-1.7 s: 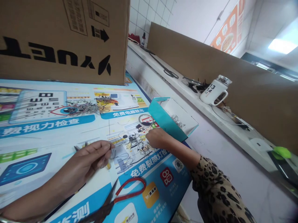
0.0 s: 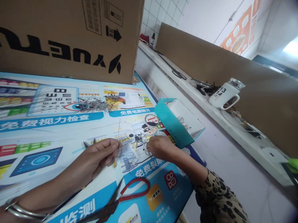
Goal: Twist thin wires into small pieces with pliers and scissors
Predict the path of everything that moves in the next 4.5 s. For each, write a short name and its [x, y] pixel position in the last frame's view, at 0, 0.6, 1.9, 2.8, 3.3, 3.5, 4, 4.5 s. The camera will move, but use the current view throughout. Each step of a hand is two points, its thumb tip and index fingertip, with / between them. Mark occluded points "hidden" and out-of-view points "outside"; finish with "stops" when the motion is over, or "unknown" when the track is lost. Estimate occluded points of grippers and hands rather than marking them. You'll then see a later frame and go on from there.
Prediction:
thin wire strand: [118, 138] [118, 138] [118, 139] [112, 137] [104, 141] [100, 140] stops
small tangle of metal clips: [141, 140] [141, 140] [141, 140] [141, 140] [141, 140] [141, 141] [153, 133] [151, 143]
left hand: [118, 144]/[119, 150] [118, 145]/[120, 149] [118, 144]/[120, 149] [114, 142]/[116, 147] [106, 145]/[110, 148] [101, 148]/[104, 152] [104, 148]/[106, 153] [101, 151]/[105, 152]
right hand: [151, 146]/[153, 149] [151, 147]/[152, 148] [156, 118]/[157, 121] [156, 119]/[156, 120] [139, 151]/[136, 133] [143, 143]/[140, 141] [157, 130]/[153, 130] [152, 136]/[148, 136]

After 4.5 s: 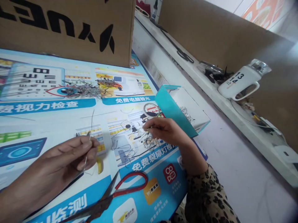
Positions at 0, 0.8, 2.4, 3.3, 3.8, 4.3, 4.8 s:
small tangle of metal clips: [149, 139] [123, 152] [123, 152] [129, 148] [139, 138] [146, 128] [139, 144]
right hand: [151, 130]/[145, 129] [153, 149]/[144, 131] [139, 147]/[135, 147] [133, 152]/[129, 144] [146, 138]/[143, 134] [152, 123]/[150, 120] [141, 133]/[137, 131]

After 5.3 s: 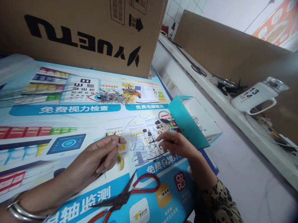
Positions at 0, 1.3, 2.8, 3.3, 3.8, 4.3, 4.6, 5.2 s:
thin wire strand: [120, 136] [122, 137] [124, 138] [125, 137] [121, 137] [122, 137] [124, 140] [122, 143]
left hand: [119, 141]/[126, 141] [120, 140]/[127, 143] [121, 141]/[127, 145] [123, 141]/[124, 148] [121, 140]/[124, 145] [122, 140]/[124, 146] [125, 142]/[127, 147] [123, 146]/[124, 148]
right hand: [162, 143]/[157, 142] [165, 150]/[161, 153] [151, 142]/[152, 143] [160, 134]/[160, 134] [162, 133]/[159, 126] [158, 137]/[155, 133] [139, 159]/[134, 153] [165, 160]/[162, 161]

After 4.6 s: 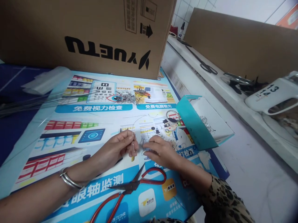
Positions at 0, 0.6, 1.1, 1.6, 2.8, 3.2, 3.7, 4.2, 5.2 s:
thin wire strand: [134, 135] [133, 138] [132, 138] [133, 137] [127, 129] [129, 130] [135, 140] [136, 139] [134, 141]
left hand: [135, 136]/[136, 141] [133, 140]/[134, 142] [133, 142]/[133, 143] [133, 140]/[134, 144] [126, 131]/[126, 140] [129, 132]/[129, 140] [135, 141]/[135, 144] [132, 142]/[134, 143] [131, 143]/[133, 144]
right hand: [146, 152]/[143, 147] [170, 155]/[167, 156] [180, 212]/[181, 199] [172, 169]/[172, 168] [154, 131]/[154, 130] [154, 132]/[155, 132] [145, 139]/[145, 141] [142, 139]/[141, 134] [140, 142]/[138, 141]

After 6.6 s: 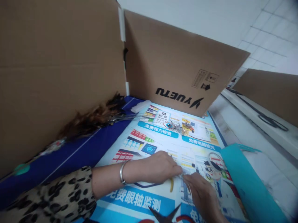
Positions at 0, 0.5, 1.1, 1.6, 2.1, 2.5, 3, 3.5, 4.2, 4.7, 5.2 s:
thin wire strand: [182, 174] [181, 167] [182, 169] [182, 160] [181, 161] [174, 168] [149, 183] [143, 197] [143, 188] [141, 177] [142, 170]
left hand: [172, 173]/[173, 176] [174, 165]/[171, 169] [178, 166]/[171, 171] [171, 150]/[174, 151] [172, 150]/[173, 150] [158, 163]/[159, 158] [141, 182]/[144, 174] [140, 190]/[143, 183] [128, 186]/[134, 182] [128, 167]/[129, 168] [128, 164]/[130, 167]
right hand: [188, 179]/[182, 180] [189, 177]/[184, 177] [191, 179]/[188, 181] [194, 175]/[191, 174] [193, 175]/[189, 174] [194, 175]/[190, 171] [159, 188]/[161, 185] [144, 204]/[147, 199] [156, 195]/[155, 199] [160, 193]/[165, 192] [163, 190]/[164, 188]

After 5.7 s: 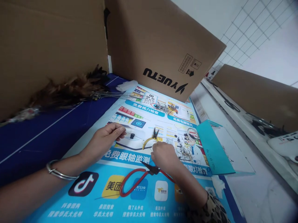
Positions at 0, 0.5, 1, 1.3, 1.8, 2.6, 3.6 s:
red-handled scissors: [150, 173] [150, 173] [150, 173] [150, 173] [149, 172] [175, 149] [174, 156]
thin wire strand: [136, 135] [137, 135] [131, 130] [131, 132] [129, 130] [127, 130] [128, 133]
left hand: [125, 127]/[126, 132] [125, 128]/[126, 132] [123, 128]/[125, 131] [124, 128]/[126, 131] [123, 127]/[125, 131] [122, 130]/[126, 131] [123, 135]/[127, 132]
right hand: [156, 152]/[156, 153] [158, 149]/[157, 148] [174, 138]/[171, 138] [158, 143]/[160, 141] [165, 174]/[160, 168] [183, 152]/[179, 139] [176, 149]/[161, 140]

